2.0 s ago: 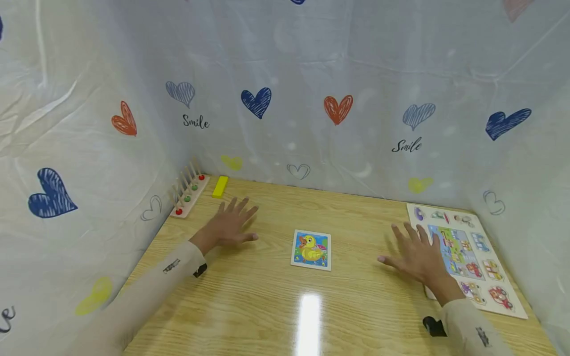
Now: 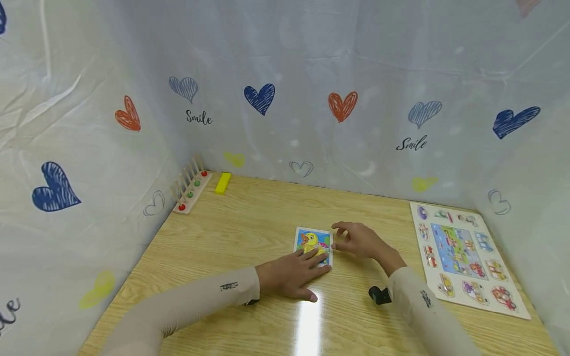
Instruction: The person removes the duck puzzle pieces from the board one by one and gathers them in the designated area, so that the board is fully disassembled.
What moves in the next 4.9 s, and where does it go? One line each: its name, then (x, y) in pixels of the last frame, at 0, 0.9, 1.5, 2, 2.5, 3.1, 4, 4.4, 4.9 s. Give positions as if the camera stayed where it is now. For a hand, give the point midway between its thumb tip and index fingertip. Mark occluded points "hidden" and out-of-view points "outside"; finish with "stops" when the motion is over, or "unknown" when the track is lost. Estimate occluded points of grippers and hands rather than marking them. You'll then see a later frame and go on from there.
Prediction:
right hand: (330, 237) (323, 234) (319, 234) (308, 234) (306, 235) stops

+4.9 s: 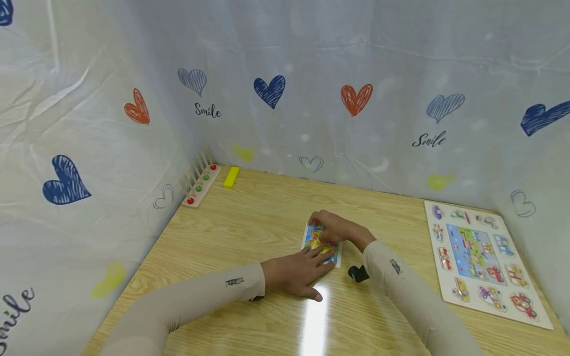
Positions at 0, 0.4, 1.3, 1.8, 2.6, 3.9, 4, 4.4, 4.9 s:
blue puzzle piece with orange duck beak: (313, 231) (313, 230) (313, 231) (317, 226) (347, 226) (356, 229) stops
right hand: (312, 233) (308, 232) (307, 232) (311, 226) (344, 224) (354, 230) stops

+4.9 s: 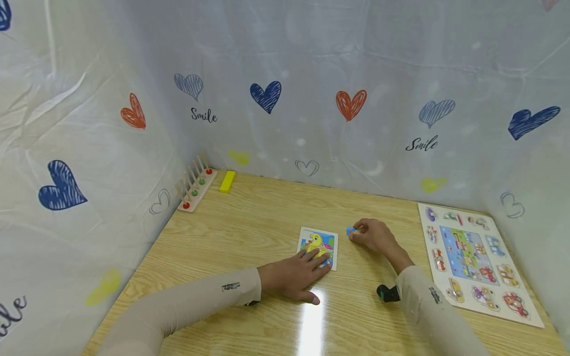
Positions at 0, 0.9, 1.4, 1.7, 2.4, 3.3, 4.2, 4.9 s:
right hand: (350, 232) (341, 231) (323, 237) (319, 239) (315, 240) (313, 237) stops

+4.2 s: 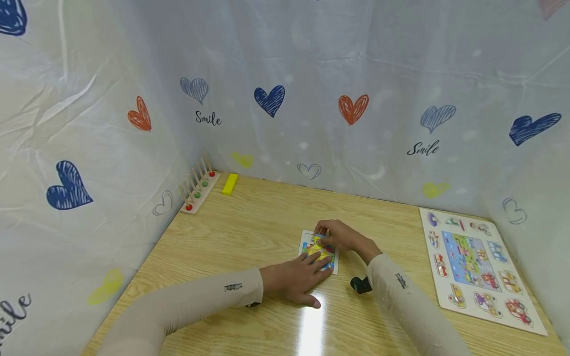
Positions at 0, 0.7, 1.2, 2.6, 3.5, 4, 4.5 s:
puzzle piece with yellow duck head: (318, 239) (319, 237) (328, 230) (353, 234) (367, 242) (370, 242) (371, 240)
right hand: (314, 240) (314, 238) (324, 228) (349, 233) (365, 240) stops

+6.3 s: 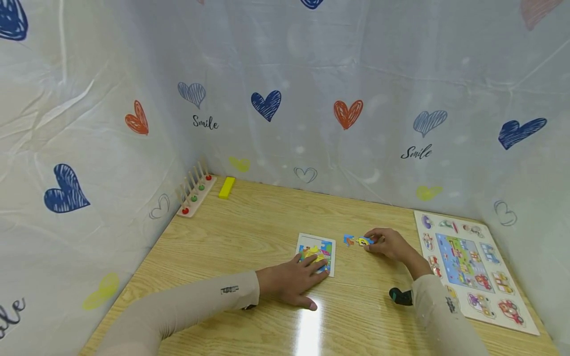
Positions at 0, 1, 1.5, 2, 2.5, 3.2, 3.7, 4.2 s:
right hand: (363, 243) (365, 243) (364, 243) (355, 241) (332, 244) (323, 248) stops

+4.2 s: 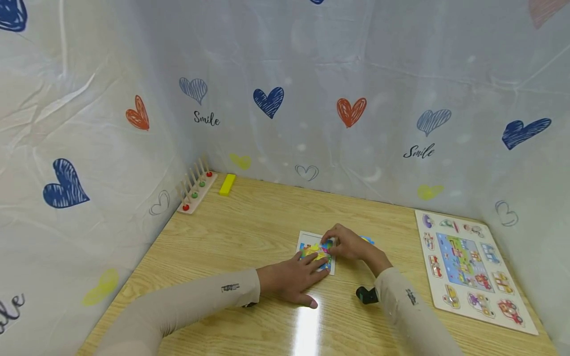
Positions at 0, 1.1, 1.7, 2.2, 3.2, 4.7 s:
blue and green corner puzzle piece: (328, 244) (327, 242) (330, 239) (335, 234) (355, 237) (383, 242)
right hand: (322, 249) (322, 244) (324, 240) (330, 235) (352, 238) (382, 242)

